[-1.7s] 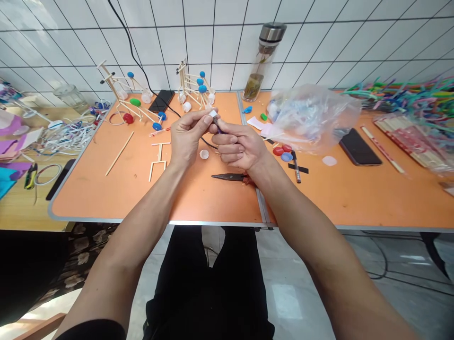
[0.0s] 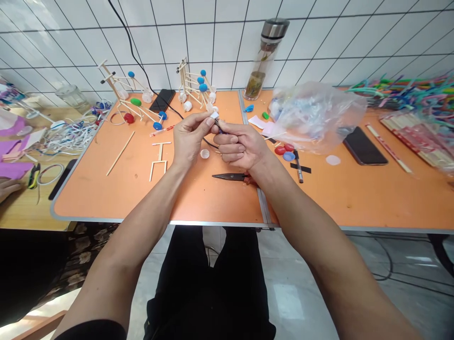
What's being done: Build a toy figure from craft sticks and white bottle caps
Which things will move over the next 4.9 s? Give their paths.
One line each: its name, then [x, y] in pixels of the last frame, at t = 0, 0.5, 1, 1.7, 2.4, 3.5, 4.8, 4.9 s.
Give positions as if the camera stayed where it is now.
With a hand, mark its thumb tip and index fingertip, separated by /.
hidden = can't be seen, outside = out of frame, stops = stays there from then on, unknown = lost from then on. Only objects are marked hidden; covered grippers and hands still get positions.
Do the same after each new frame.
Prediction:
purple thread snips: [218, 127] [217, 129] hidden hidden hidden [211, 152] [207, 178] [207, 178]
white bottle cap: [214, 114] [214, 118] [214, 121] [213, 119] [213, 120] [194, 115] [196, 115] [200, 116]
white bottle cap with short stick axle: [205, 154] [205, 154] [205, 154] [205, 154] [205, 154] hidden [210, 128] [211, 125]
left hand: [216, 115]/[213, 115] [217, 119]/[214, 119] [217, 117]/[213, 118] [217, 119]/[215, 119] [216, 119]/[213, 119] [190, 107]/[194, 110] [192, 108]/[195, 112] [197, 109]/[199, 113]
right hand: [211, 121]/[213, 136] [210, 125]/[212, 138] [209, 125]/[212, 135] [209, 127]/[212, 136] [209, 129]/[213, 136] [207, 158]/[211, 162] [215, 130]/[211, 136] [216, 128]/[212, 132]

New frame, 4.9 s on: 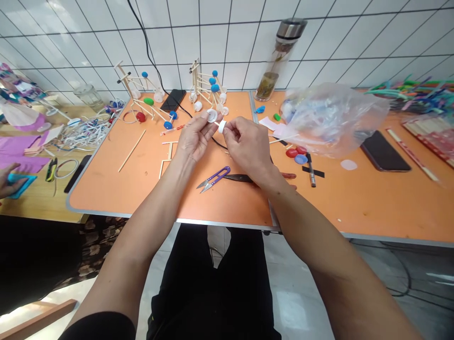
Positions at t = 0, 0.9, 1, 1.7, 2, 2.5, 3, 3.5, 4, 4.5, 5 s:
white bottle cap: [211, 116] [224, 121] [224, 120] [216, 126] [215, 136] [220, 130] [219, 129] [208, 132] [216, 131] [220, 126] [219, 123]
left hand: [209, 109]/[211, 113] [226, 116]/[222, 116] [226, 116]/[222, 116] [215, 119]/[217, 112] [224, 125]/[223, 124] [226, 127]/[222, 122] [225, 126]/[222, 123] [210, 116]/[211, 119] [217, 121]/[223, 118] [221, 121]/[226, 109] [217, 121]/[221, 109]
right hand: [227, 128]/[223, 132] [233, 125]/[230, 129] [232, 125]/[230, 129] [222, 124]/[230, 129] [219, 127]/[229, 132] [223, 128]/[226, 132] [223, 132]/[222, 125] [230, 124]/[233, 130] [228, 133]/[227, 134] [231, 128]/[229, 130] [232, 124]/[231, 127]

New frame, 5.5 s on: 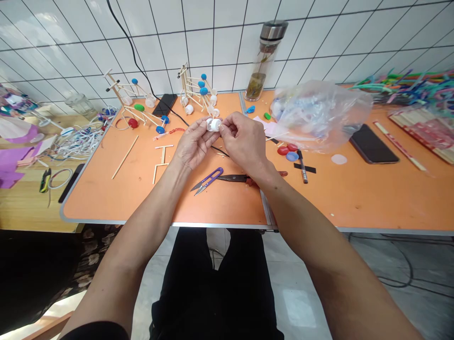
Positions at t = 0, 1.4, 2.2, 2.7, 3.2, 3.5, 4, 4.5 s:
right hand: [220, 124]/[220, 129] [220, 124]/[221, 134] [221, 125]/[224, 138] [219, 129]/[221, 138] [216, 126]/[221, 139] [214, 128]/[216, 138] [216, 124]/[219, 138] [217, 124]/[220, 138]

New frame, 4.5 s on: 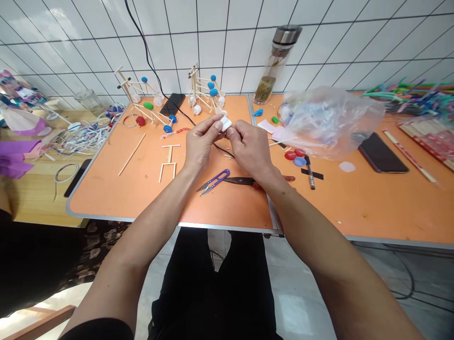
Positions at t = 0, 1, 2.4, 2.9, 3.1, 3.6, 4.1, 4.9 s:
left hand: [224, 119]/[221, 116] [226, 121]/[221, 113] [224, 124]/[221, 121] [224, 123]/[217, 113] [220, 120]/[214, 112] [224, 126]/[222, 119] [223, 125]/[221, 120] [231, 128]/[226, 116]

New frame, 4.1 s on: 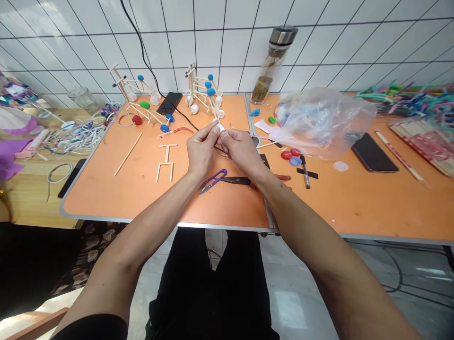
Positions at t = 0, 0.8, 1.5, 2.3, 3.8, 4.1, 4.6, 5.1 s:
white bottle cap with short stick axle: [223, 130] [224, 127] [224, 130] [227, 127] [229, 129] [228, 128] [228, 130] [231, 127]
left hand: [220, 125]/[218, 120] [228, 128]/[223, 116] [229, 131]/[224, 122] [229, 127]/[224, 121] [229, 131]/[224, 126] [230, 131]/[225, 126] [230, 128]/[222, 126] [223, 116]/[218, 125]
right hand: [218, 130]/[220, 144] [224, 126]/[226, 141] [225, 131]/[228, 142] [230, 133]/[232, 141] [216, 137]/[225, 128] [215, 136]/[226, 128] [216, 136]/[220, 128] [219, 134]/[223, 124]

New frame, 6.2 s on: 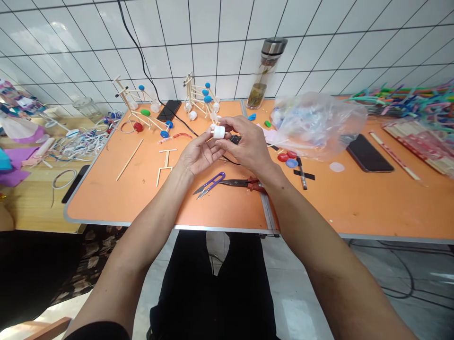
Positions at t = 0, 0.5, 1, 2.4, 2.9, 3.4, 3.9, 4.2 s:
left hand: [215, 123]/[221, 132] [214, 128]/[221, 130] [215, 126]/[221, 132] [216, 127]/[213, 133] [217, 133]/[216, 134] [216, 133]/[215, 136] [215, 130]/[213, 134] [218, 134]/[218, 137]
right hand: [216, 141]/[213, 125] [216, 140]/[214, 128] [218, 138]/[215, 130] [226, 132]/[226, 133] [224, 131]/[227, 134] [224, 132]/[226, 134] [219, 135]/[221, 122] [214, 142]/[215, 127]

